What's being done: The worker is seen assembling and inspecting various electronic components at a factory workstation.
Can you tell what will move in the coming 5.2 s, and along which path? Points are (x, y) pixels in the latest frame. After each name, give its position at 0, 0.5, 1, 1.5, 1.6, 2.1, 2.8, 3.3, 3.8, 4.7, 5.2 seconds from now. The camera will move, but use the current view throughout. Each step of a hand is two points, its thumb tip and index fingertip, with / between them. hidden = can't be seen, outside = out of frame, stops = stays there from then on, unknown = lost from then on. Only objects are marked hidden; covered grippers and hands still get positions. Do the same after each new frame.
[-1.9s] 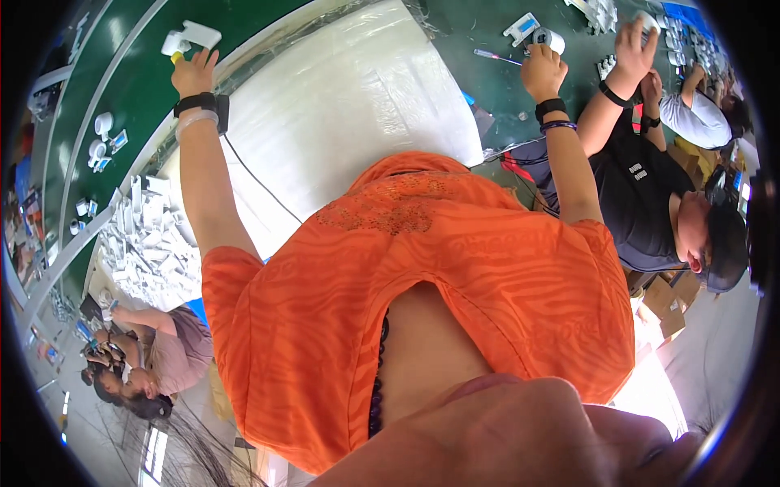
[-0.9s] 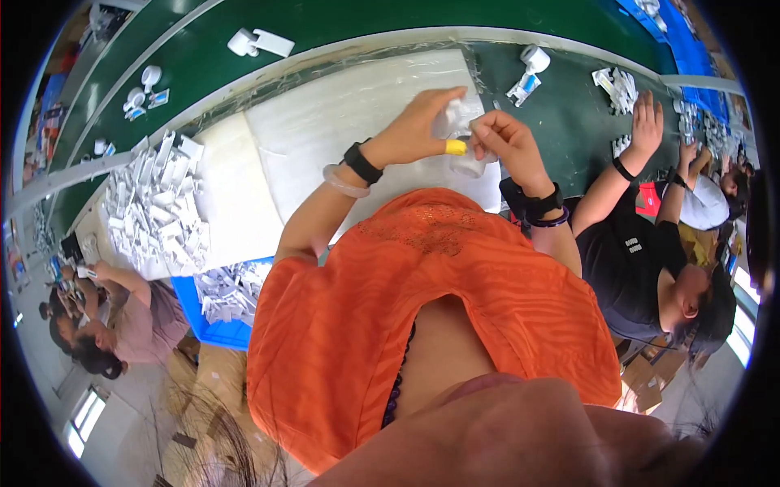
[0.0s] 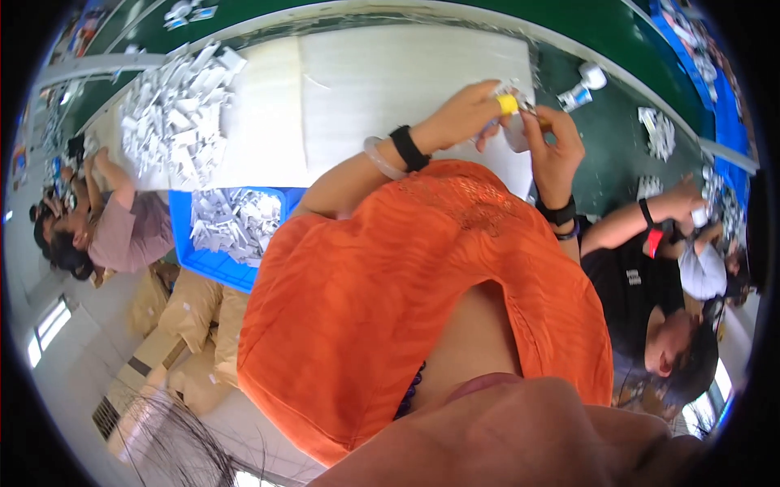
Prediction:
white mini fan assembly with blue battery: (511, 116) (514, 108) (519, 114) (520, 116) (521, 116) (523, 120) (406, 2) outside stops
white mini fan assembly with blue battery: (583, 85) (583, 85) (583, 85) (583, 85) (583, 85) (583, 85) (583, 85) (581, 91) (523, 114) (521, 115) (528, 118)
left hand: (510, 104)/(516, 108) (504, 117)/(518, 98) (505, 129)/(523, 105) (509, 133)/(520, 108) (515, 135)/(524, 109) (517, 128)/(530, 113) outside (374, 9)/outside (525, 116)/(537, 81) (510, 117)/(524, 104) (510, 128)/(527, 108)
right hand: (526, 117)/(534, 115) (529, 124)/(535, 116) (522, 128)/(530, 120) (522, 127)/(530, 120) (523, 127)/(530, 120) (524, 131)/(530, 125) (577, 108)/(575, 94) (577, 95)/(575, 88) (531, 108)/(532, 107) (527, 128)/(532, 121) (526, 130)/(533, 121)

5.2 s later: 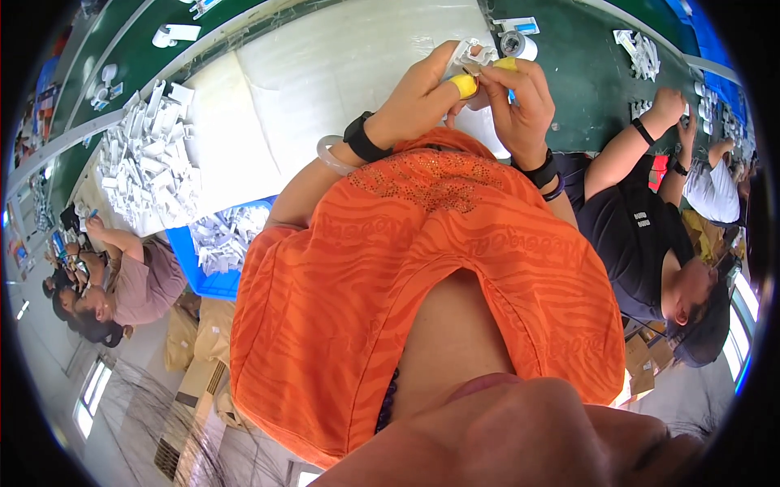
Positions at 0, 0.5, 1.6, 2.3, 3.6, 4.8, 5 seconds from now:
white mini fan assembly with blue battery: (470, 71) (470, 68) (480, 65) outside (186, 5) stops
white mini fan assembly with blue battery: (517, 38) (517, 38) (517, 38) (514, 41) (534, 73) (451, 87) (445, 78)
left hand: (462, 84)/(477, 56) (471, 83)/(478, 59) (461, 89)/(474, 81) outside (415, 56)/(427, 45) (437, 97)/(457, 80) (446, 69)/(460, 61)
right hand: (483, 80)/(486, 69) (483, 79)/(485, 72) (479, 93)/(483, 89) (515, 48)/(523, 33) (546, 86)/(547, 80) (471, 110)/(471, 102) (483, 86)/(487, 79)

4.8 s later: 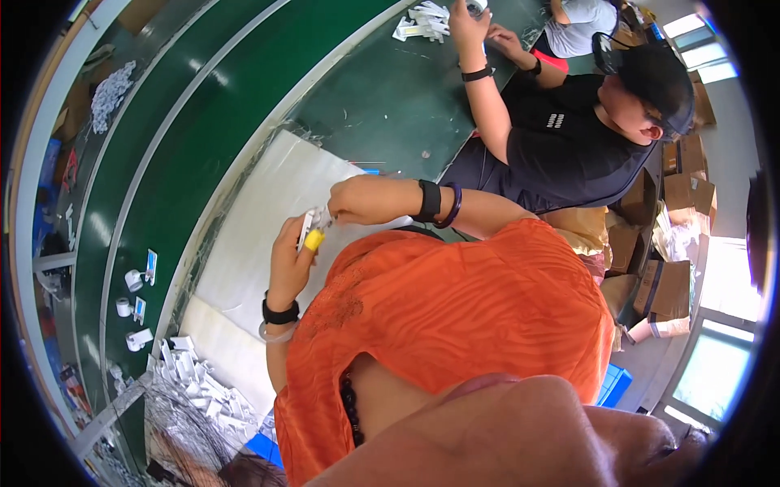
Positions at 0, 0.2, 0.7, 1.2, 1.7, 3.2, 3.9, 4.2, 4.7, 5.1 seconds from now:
white mini fan assembly with blue battery: (314, 226) (303, 227) (297, 222) (298, 226) (293, 227) (274, 224) (155, 244) hidden hidden hidden
white mini fan assembly with blue battery: hidden hidden (313, 139) (313, 139) (313, 139) (313, 139) (353, 131) (365, 141) (338, 210) (327, 220)
left hand: (314, 240)/(315, 217) (299, 221)/(305, 204) (314, 222)/(311, 194) (318, 228)/(314, 203) (318, 223)/(309, 195) (273, 216)/(278, 205) (179, 245)/(164, 249) (271, 209)/(257, 196) (344, 212)/(325, 177) (322, 227)/(314, 206)
right hand: (340, 226)/(338, 220) (329, 205)/(326, 200) (330, 206)/(323, 202) (332, 210)/(323, 205) (328, 207)/(321, 203) (325, 185)/(314, 178) (339, 121)/(333, 118) (352, 121)/(350, 119) (328, 187)/(323, 184) (339, 210)/(329, 204)

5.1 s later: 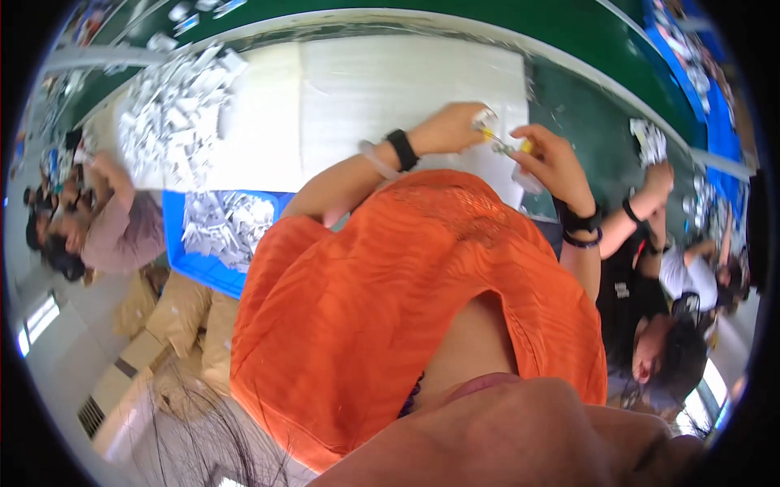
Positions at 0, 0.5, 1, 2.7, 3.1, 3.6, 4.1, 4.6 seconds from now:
white mini fan assembly with blue battery: (507, 149) (504, 127) (516, 113) (480, 88) (451, 61) (400, 23) outside outside
white mini fan assembly with blue battery: hidden hidden (557, 116) (557, 116) (548, 127) (504, 131) (508, 141) (526, 107)
left hand: (484, 141)/(497, 124) (499, 112)/(509, 108) (502, 125)/(518, 108) (472, 77)/(478, 79) outside (506, 141)/(523, 106) (485, 156)/(511, 122) (499, 115)/(510, 104)
right hand: (517, 154)/(517, 141) (524, 133)/(530, 126) (518, 131)/(525, 124) (541, 130)/(545, 122) (555, 152)/(552, 143) (527, 129)/(522, 132) (515, 171)/(504, 157) (526, 129)/(534, 120)

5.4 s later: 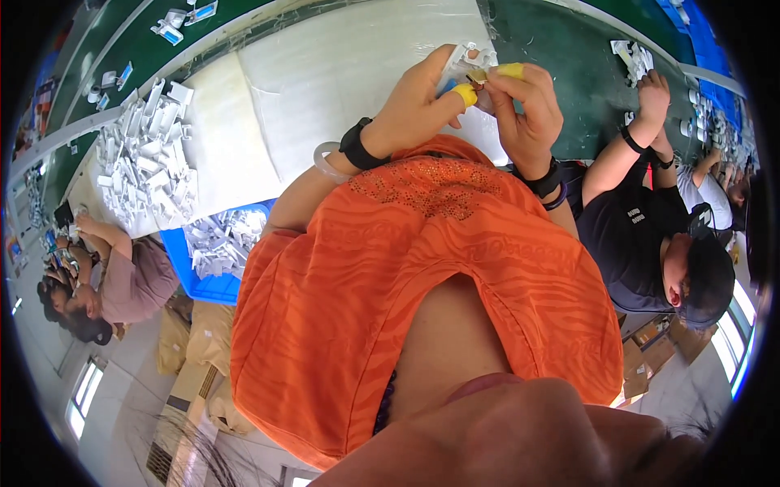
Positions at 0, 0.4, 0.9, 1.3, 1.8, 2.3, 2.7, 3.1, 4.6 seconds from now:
white mini fan assembly with blue battery: (468, 75) (469, 79) (475, 79) (478, 88) (460, 98) (226, 6) (199, 4) (199, 4) hidden
left hand: (457, 94)/(475, 56) (465, 98)/(478, 60) (475, 93)/(481, 64) (473, 93)/(483, 72) (443, 61)/(465, 57) outside outside (405, 6)/(419, 20) (342, 29)/(365, 49)
right hand: (486, 85)/(492, 76) (483, 88)/(488, 79) (483, 90)/(489, 81) (482, 97)/(488, 90) (476, 101)/(494, 77) (464, 121)/(467, 108) (477, 113)/(480, 103) outside unknown

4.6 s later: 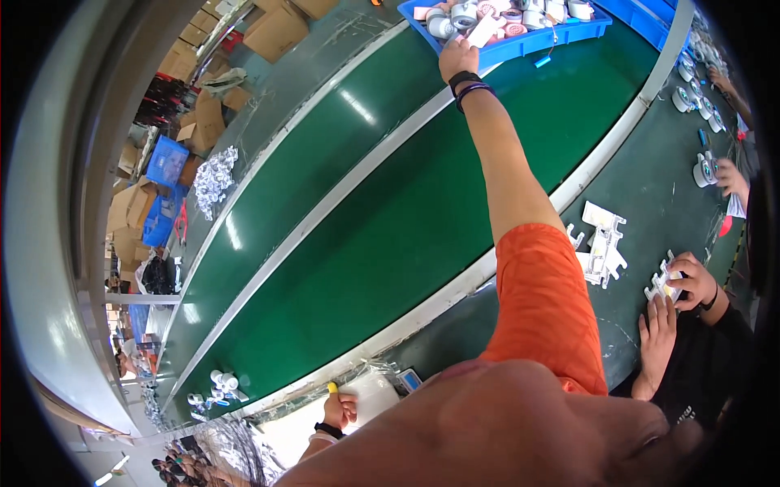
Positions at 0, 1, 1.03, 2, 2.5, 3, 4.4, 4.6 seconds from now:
blue plastic crate of fan parts: (509, 24) (420, 114) (417, 117) (402, 151) (402, 151) (402, 151) hidden hidden
gray fan head with dangling battery: hidden (429, 117) (429, 117) (417, 121) (366, 242) (370, 445) outside (377, 486)
left hand: (334, 389)/(354, 402) (342, 384)/(365, 396) (342, 384)/(366, 396) (344, 382)/(368, 397) (354, 384)/(366, 382) (394, 468)/(363, 424) outside outside/(359, 483)
right hand: (449, 55)/(450, 54) (323, 191)/(326, 187) (321, 195)/(324, 191) (423, 89)/(432, 101) (400, 210)/(372, 196) (415, 461)/(393, 452) outside outside

